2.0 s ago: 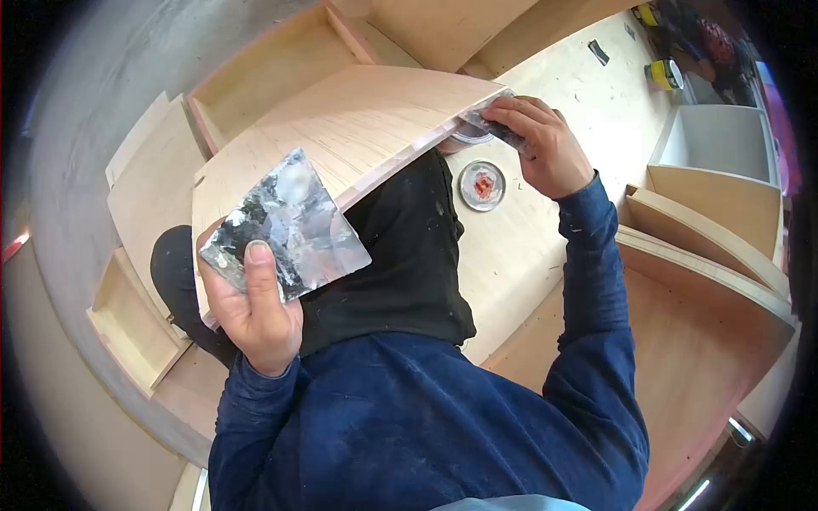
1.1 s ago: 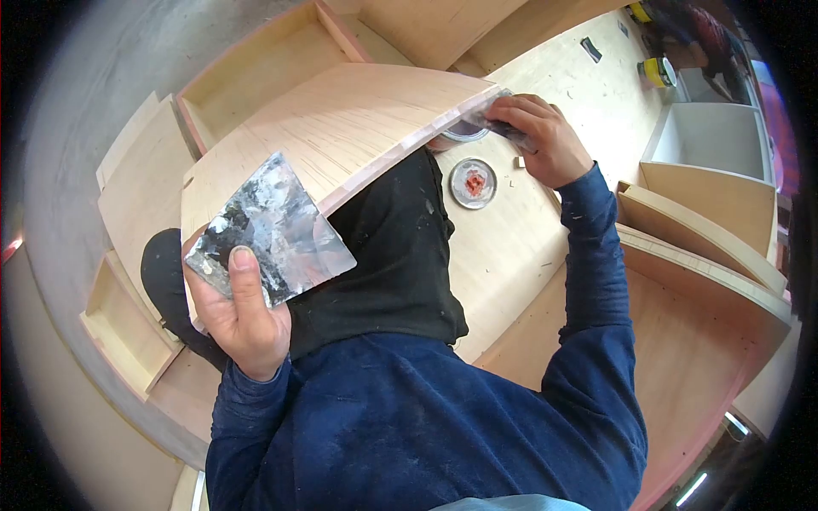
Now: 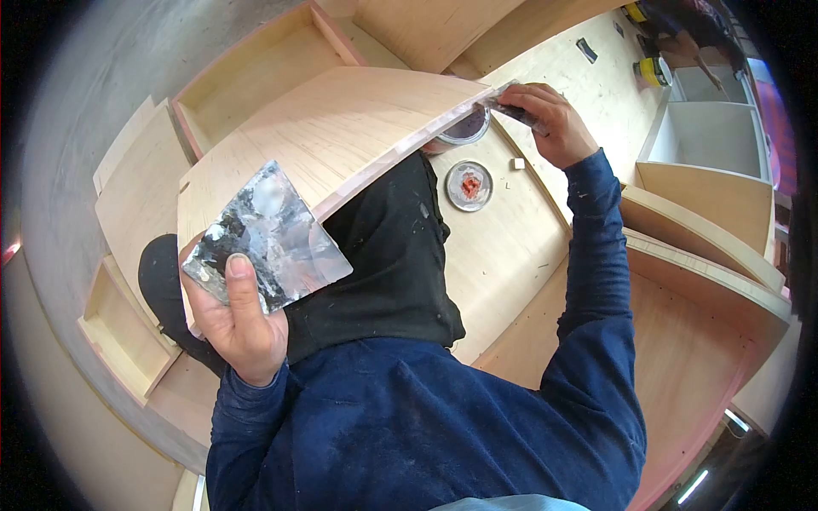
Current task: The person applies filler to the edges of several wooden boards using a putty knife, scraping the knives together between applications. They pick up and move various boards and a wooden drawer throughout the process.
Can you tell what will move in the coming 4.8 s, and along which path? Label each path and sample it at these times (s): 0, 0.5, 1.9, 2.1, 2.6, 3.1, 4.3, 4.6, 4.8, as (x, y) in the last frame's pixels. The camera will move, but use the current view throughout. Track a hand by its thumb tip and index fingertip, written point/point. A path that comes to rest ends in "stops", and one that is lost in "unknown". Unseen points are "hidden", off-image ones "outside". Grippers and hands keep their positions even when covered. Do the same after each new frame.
wide metal scraper with black and white stains: (268, 240) (270, 241) (272, 214) (265, 235) (254, 251) (255, 254) (278, 256) (298, 245) (255, 252)
smaller gray metal scraper: (510, 105) (511, 103) (479, 164) (477, 136) (469, 126) (466, 126) (441, 165) (380, 242) (471, 147)
left hand: (233, 260)/(215, 224) (235, 260)/(218, 224) (242, 240)/(215, 208) (233, 261)/(208, 231) (223, 279)/(202, 248) (226, 281)/(204, 250) (240, 267)/(228, 234) (274, 239)/(279, 206) (214, 260)/(207, 216)
right hand: (532, 115)/(504, 100) (533, 110)/(505, 94) (502, 192)/(471, 163) (507, 160)/(473, 128) (502, 143)/(464, 116) (502, 144)/(462, 119) (493, 191)/(441, 161) (406, 285)/(367, 273) (503, 182)/(474, 146)

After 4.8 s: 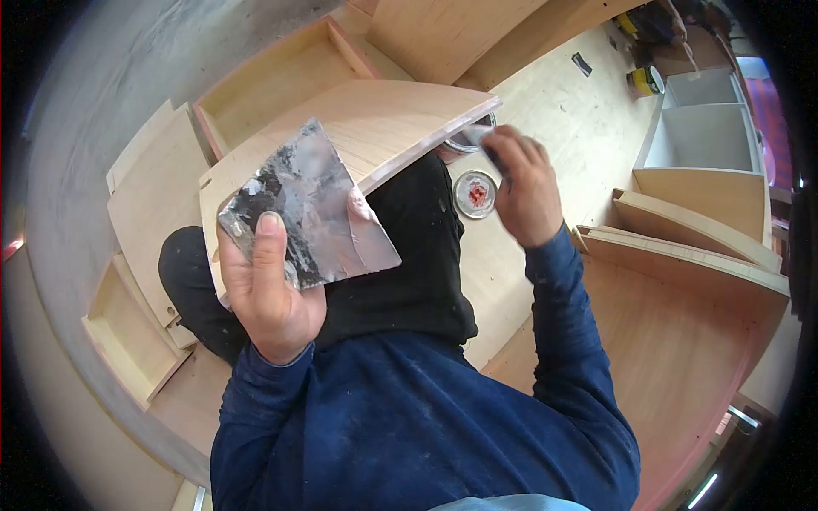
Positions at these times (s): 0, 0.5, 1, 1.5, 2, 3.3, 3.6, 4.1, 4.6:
wide metal scraper with black and white stains: (309, 211) (307, 203) (305, 187) (297, 189) (283, 205) (285, 212) (285, 212) (282, 215) (278, 217)
smaller gray metal scraper: (486, 143) (437, 183) (400, 236) (507, 125) (524, 104) (519, 102) (510, 108) (484, 123) (519, 104)
left hand: (270, 215)/(266, 177) (278, 212)/(270, 190) (270, 201)/(250, 175) (262, 197)/(246, 166) (247, 221)/(231, 191) (253, 226)/(240, 199) (253, 226)/(240, 199) (250, 230)/(237, 203) (245, 233)/(234, 207)
right hand: (514, 173)/(489, 141) (463, 213)/(427, 173) (426, 273)/(390, 245) (506, 132)/(514, 106) (535, 115)/(523, 95) (528, 113)/(513, 94) (526, 124)/(505, 100) (506, 142)/(486, 113) (525, 113)/(515, 98)

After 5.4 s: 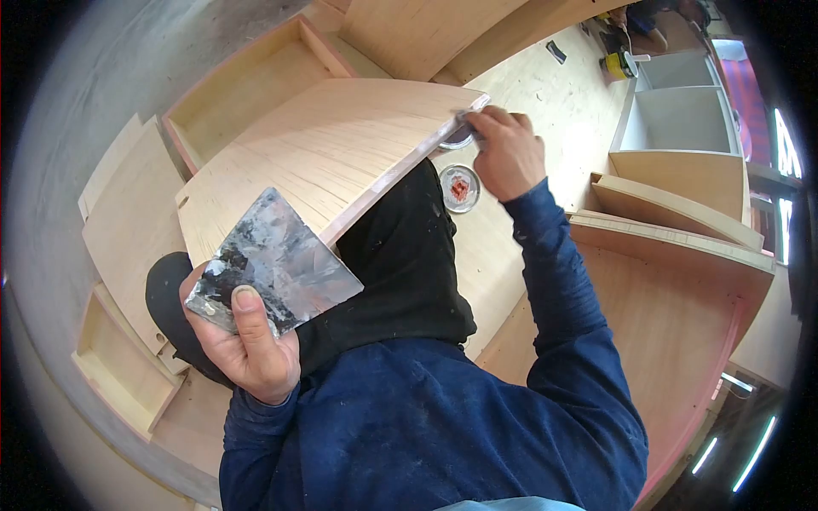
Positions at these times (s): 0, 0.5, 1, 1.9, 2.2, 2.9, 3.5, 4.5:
wide metal scraper with black and white stains: (272, 263) (269, 264) (277, 275) (284, 281) (288, 281) (276, 288) (263, 295) (236, 309)
smaller gray metal scraper: (469, 128) (509, 104) (469, 133) (503, 112) (505, 107) (448, 157) (406, 195) (443, 165)
left hand: (241, 287)/(224, 254) (236, 288)/(220, 255) (243, 297)/(225, 263) (254, 305)/(233, 268) (257, 303)/(236, 267) (245, 313)/(225, 276) (234, 326)/(211, 283) (206, 334)/(190, 304)
right hand: (492, 146)/(472, 119) (520, 119)/(500, 97) (490, 151)/(462, 127) (515, 127)/(494, 102) (519, 121)/(499, 97) (481, 174)/(443, 145) (437, 212)/(394, 178) (474, 188)/(445, 155)

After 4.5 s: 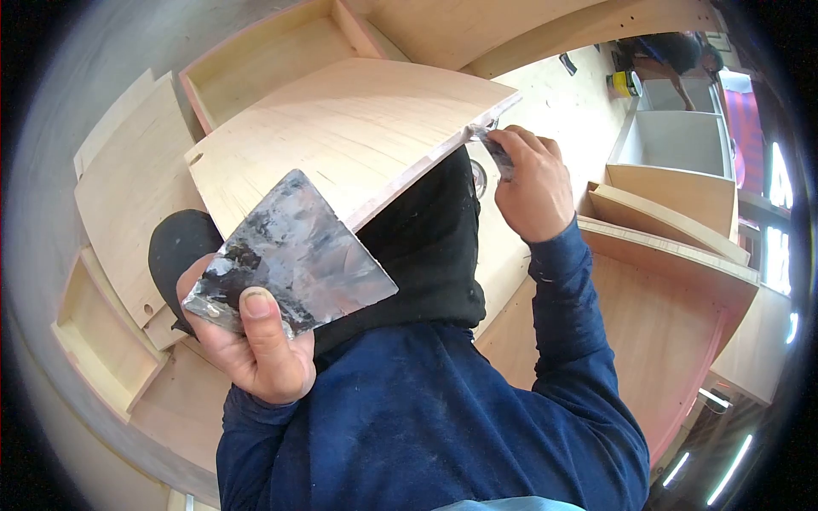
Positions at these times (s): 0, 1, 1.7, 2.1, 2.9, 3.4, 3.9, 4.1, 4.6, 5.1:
wide metal scraper with black and white stains: (290, 259) (270, 260) (267, 249) (260, 251) (323, 214) (318, 228) (317, 215) (331, 206) (401, 161) (379, 169)
smaller gray metal scraper: (492, 148) (467, 162) (424, 188) (479, 144) (426, 225) (512, 111) (480, 111) (469, 125) (473, 167) (502, 97)
left hand: (252, 287)/(230, 251) (230, 289)/(211, 250) (226, 276)/(209, 241) (219, 281)/(202, 244) (292, 223)/(289, 177) (281, 229)/(268, 170) (283, 212)/(271, 159) (301, 200)/(291, 151) (384, 160)/(378, 122) (351, 163)/(347, 116)
right hand: (517, 172)/(494, 139) (500, 185)/(466, 149) (468, 205)/(429, 162) (507, 167)/(476, 131) (428, 281)/(420, 273) (510, 124)/(516, 96) (485, 136)/(490, 105) (478, 154)/(475, 115) (465, 213)/(485, 173) (504, 118)/(511, 91)

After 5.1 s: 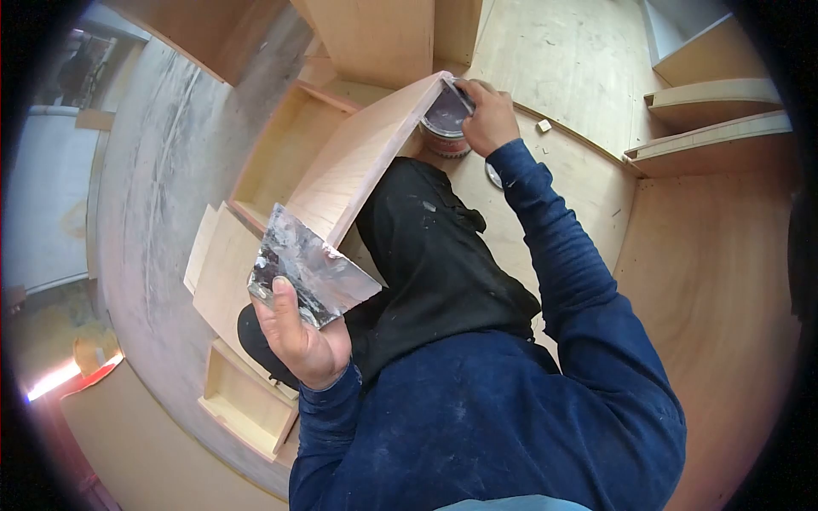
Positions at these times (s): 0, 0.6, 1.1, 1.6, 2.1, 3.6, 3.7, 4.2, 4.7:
wide metal scraper with black and white stains: (307, 271) (328, 251) (299, 241) (238, 286) (190, 299) (221, 312) (222, 315) (225, 304) (230, 306)
smaller gray metal scraper: (458, 95) (416, 191) (415, 192) (317, 227) (255, 275) (273, 261) (284, 227) (245, 234) (272, 231)
left hand: (279, 282)/(269, 252) (306, 259)/(300, 231) (280, 253)/(271, 232) (239, 297)/(222, 287) (191, 321)/(185, 314) (223, 318)/(207, 311) (223, 321)/(206, 315) (231, 307)/(211, 306) (231, 309)/(218, 314)
right hand: (474, 112)/(462, 83) (440, 204)/(399, 172) (445, 222)/(404, 210) (373, 262)/(296, 263) (319, 292)/(244, 308) (259, 238)/(254, 240) (279, 208)/(275, 209) (257, 239)/(244, 222) (289, 247)/(268, 239)

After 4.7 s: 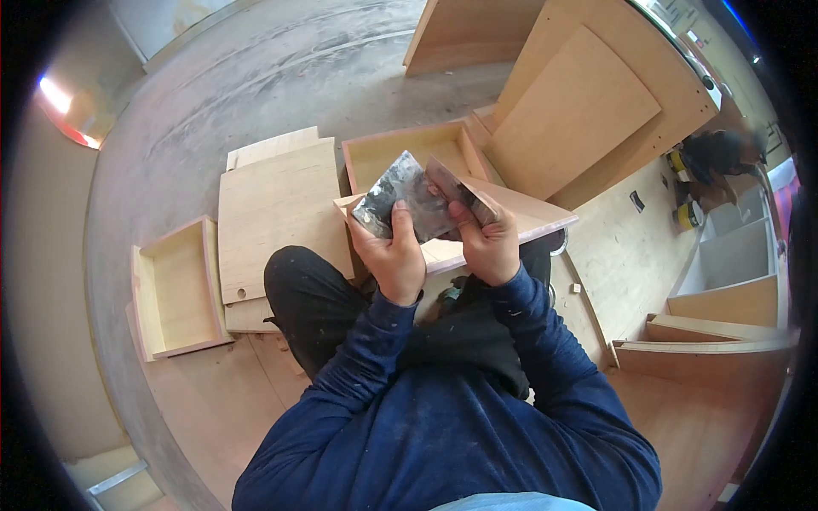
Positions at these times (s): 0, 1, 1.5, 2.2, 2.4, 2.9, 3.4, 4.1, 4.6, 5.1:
wide metal scraper with black and white stains: (401, 201) (434, 196) (411, 189) (413, 171) (436, 184) (429, 201) (418, 191) (415, 204) (321, 241) (318, 240)
smaller gray metal scraper: (460, 193) (515, 176) (481, 190) (489, 220) (495, 211) (526, 180) (486, 200) (475, 229) (626, 174) (446, 105)
left hand: (399, 203)/(379, 195) (433, 207)/(414, 187) (411, 195)/(389, 183) (411, 174)/(385, 160) (435, 189)/(423, 176) (438, 209)/(427, 185) (423, 198)/(392, 178) (403, 213)/(396, 194) (300, 248)/(298, 232) (284, 245)/(298, 221)
right hand: (460, 211)/(451, 194) (514, 189)/(515, 167) (483, 204)/(473, 180) (504, 215)/(499, 201) (503, 210)/(501, 194) (527, 194)/(528, 176) (485, 210)/(478, 182) (488, 221)/(479, 208) (652, 184)/(644, 161) (453, 117)/(445, 94)

